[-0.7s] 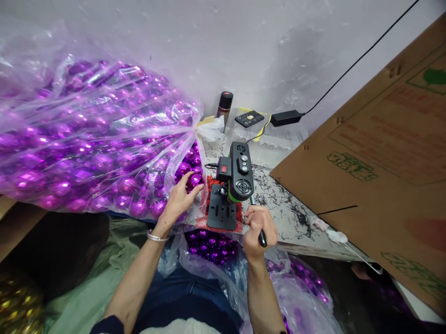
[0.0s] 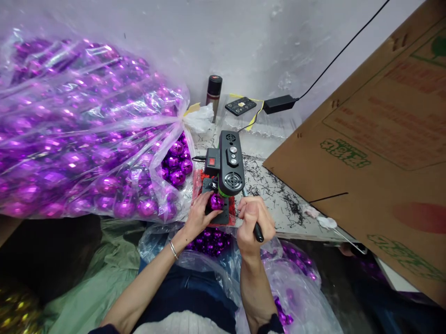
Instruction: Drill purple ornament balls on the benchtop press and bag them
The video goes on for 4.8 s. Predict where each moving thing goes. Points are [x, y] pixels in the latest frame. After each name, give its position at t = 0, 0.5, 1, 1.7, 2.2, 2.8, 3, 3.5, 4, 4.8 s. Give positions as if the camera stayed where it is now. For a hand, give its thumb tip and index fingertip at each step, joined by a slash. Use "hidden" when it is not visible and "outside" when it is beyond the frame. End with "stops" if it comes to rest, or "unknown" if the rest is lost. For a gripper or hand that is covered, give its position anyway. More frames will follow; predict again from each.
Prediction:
drill press lever with black grip: [255, 225] [241, 229] [241, 228] [253, 222] [246, 226] [252, 224] [253, 224] [250, 226] [252, 227] [240, 227]
shiny purple ornament ball: [217, 200] [217, 202] [218, 201] [217, 216] hidden hidden hidden hidden hidden hidden
shiny purple ornament ball: hidden hidden hidden hidden [176, 174] [192, 193] [205, 200] [212, 197] [217, 200] [219, 201]
left hand: [219, 208]/[214, 192] [221, 209]/[215, 192] [221, 208]/[216, 192] [220, 228]/[217, 208] [185, 178]/[181, 171] [184, 189]/[191, 182] [211, 205]/[202, 190] [216, 204]/[208, 189] [220, 207]/[212, 193] [220, 208]/[213, 194]
right hand: [248, 205]/[236, 217] [240, 219]/[227, 224] [240, 219]/[229, 223] [249, 204]/[237, 219] [243, 211]/[231, 223] [245, 206]/[234, 217] [245, 205]/[235, 219] [244, 207]/[234, 220] [244, 207]/[234, 219] [237, 219]/[226, 224]

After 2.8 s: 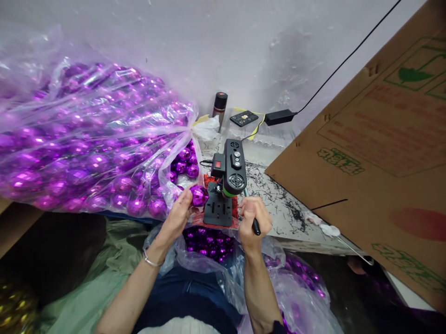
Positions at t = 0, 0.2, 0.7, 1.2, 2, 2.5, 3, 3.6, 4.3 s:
drill press lever with black grip: [254, 221] [254, 221] [252, 222] [254, 223] [243, 226] [256, 221] [249, 224] [247, 225] [255, 221]
shiny purple ornament ball: [198, 195] [210, 203] [216, 201] [221, 203] [222, 205] [221, 209] hidden hidden hidden
shiny purple ornament ball: hidden hidden hidden hidden hidden hidden hidden [190, 169] [217, 203]
left hand: [191, 189]/[197, 185] [216, 207]/[207, 193] [220, 208]/[212, 193] [224, 211]/[217, 197] [223, 212]/[217, 197] [223, 217]/[219, 202] [196, 181]/[199, 174] [197, 171]/[191, 164] [220, 210]/[214, 196]
right hand: [248, 204]/[238, 215] [248, 202]/[238, 216] [246, 205]/[237, 217] [247, 205]/[237, 216] [240, 218]/[230, 223] [251, 203]/[241, 218] [246, 210]/[236, 223] [244, 212]/[235, 223] [249, 203]/[238, 215]

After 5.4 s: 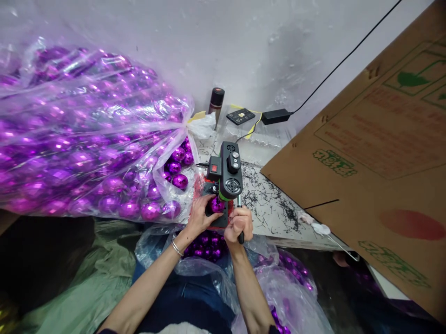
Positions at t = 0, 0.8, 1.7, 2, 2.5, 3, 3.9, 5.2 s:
drill press lever with black grip: [240, 229] [249, 226] [256, 222] [255, 225] [246, 229] [242, 231] [252, 224] [253, 226]
shiny purple ornament ball: [217, 204] [223, 227] hidden hidden hidden hidden hidden hidden
shiny purple ornament ball: [180, 183] [180, 183] [208, 201] [213, 201] [217, 207] [218, 207] [218, 218] hidden
left hand: [220, 211]/[215, 196] [211, 216]/[212, 203] [211, 205]/[205, 195] [216, 207]/[210, 195] [220, 213]/[214, 200] [220, 213]/[214, 201] [220, 229]/[218, 213] [213, 206]/[206, 195]
right hand: [239, 220]/[228, 225] [248, 210]/[235, 221] [250, 202]/[238, 218] [248, 206]/[236, 218] [244, 215]/[231, 225] [240, 221]/[227, 225] [247, 208]/[236, 221] [248, 208]/[235, 220]

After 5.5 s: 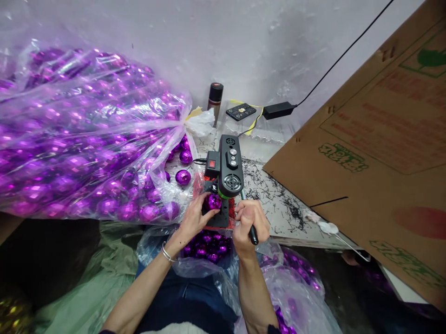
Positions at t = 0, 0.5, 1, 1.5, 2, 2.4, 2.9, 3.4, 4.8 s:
drill press lever with black grip: [252, 228] [251, 229] [246, 231] [241, 231] [240, 230] [253, 227] [241, 228] [250, 227] [241, 231]
shiny purple ornament ball: [213, 201] [216, 203] [216, 205] [217, 205] [217, 203] [216, 213] hidden hidden hidden
shiny purple ornament ball: [183, 177] [183, 177] [183, 177] [183, 177] [183, 177] [183, 177] [184, 179] [192, 195] [216, 205]
left hand: [216, 209]/[210, 194] [217, 211]/[212, 196] [220, 212]/[214, 196] [220, 212]/[214, 196] [220, 212]/[215, 196] [219, 223]/[217, 206] [187, 173]/[176, 177] [189, 192]/[190, 186] [219, 211]/[213, 198]
right hand: [245, 208]/[233, 220] [244, 210]/[232, 222] [241, 215]/[229, 225] [239, 222]/[227, 226] [237, 222]/[226, 226] [247, 208]/[234, 222] [237, 214]/[226, 222] [245, 206]/[234, 221] [238, 220]/[227, 225]

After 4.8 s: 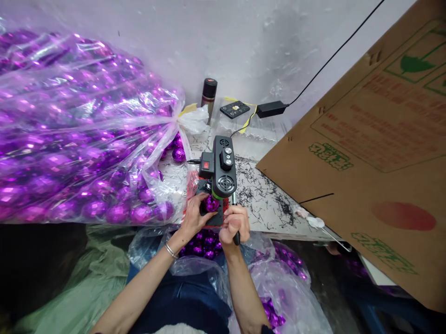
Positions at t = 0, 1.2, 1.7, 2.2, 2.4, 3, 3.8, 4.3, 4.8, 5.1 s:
drill press lever with black grip: [236, 229] [252, 219] [240, 227] [245, 226] [249, 223] [245, 226] stops
shiny purple ornament ball: [178, 155] [178, 155] [179, 154] [181, 161] [183, 173] [174, 165] [194, 201] [208, 198] [209, 201] [212, 200]
left hand: [213, 209]/[208, 196] [211, 213]/[210, 200] [179, 152]/[174, 148] [182, 159]/[179, 154] [179, 181]/[172, 172] [177, 162]/[173, 153] [190, 195]/[191, 187] [212, 204]/[205, 190] [213, 208]/[208, 192] [215, 207]/[210, 192]
right hand: [233, 218]/[222, 224] [244, 201]/[233, 218] [240, 212]/[227, 225] [242, 207]/[229, 220] [245, 203]/[232, 219] [241, 208]/[229, 222] stops

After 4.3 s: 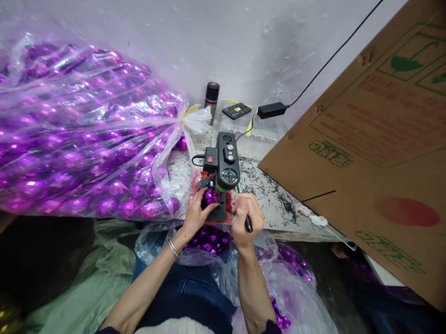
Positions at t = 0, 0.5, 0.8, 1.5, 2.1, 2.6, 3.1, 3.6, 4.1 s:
drill press lever with black grip: [246, 218] [246, 219] [247, 219] [238, 222] [236, 221] [246, 219] [242, 220] [241, 220] [245, 219]
shiny purple ornament ball: [211, 196] [213, 199] [215, 198] [213, 199] [214, 198] [213, 222] hidden hidden hidden
shiny purple ornament ball: [182, 143] [182, 143] [182, 143] [182, 143] [182, 143] [182, 143] [184, 141] [186, 149] [188, 175]
left hand: [215, 202]/[208, 189] [216, 206]/[211, 191] [218, 205]/[213, 191] [218, 205]/[214, 192] [219, 205]/[214, 192] [218, 226]/[214, 209] [191, 141]/[188, 138] [194, 153]/[188, 147] [190, 172]/[186, 171]
right hand: [242, 201]/[231, 213] [240, 202]/[230, 212] [241, 202]/[231, 214] [237, 213]/[225, 219] [234, 214]/[224, 220] [242, 202]/[231, 215] [239, 207]/[228, 219] [239, 207]/[227, 218] [242, 203]/[231, 217]

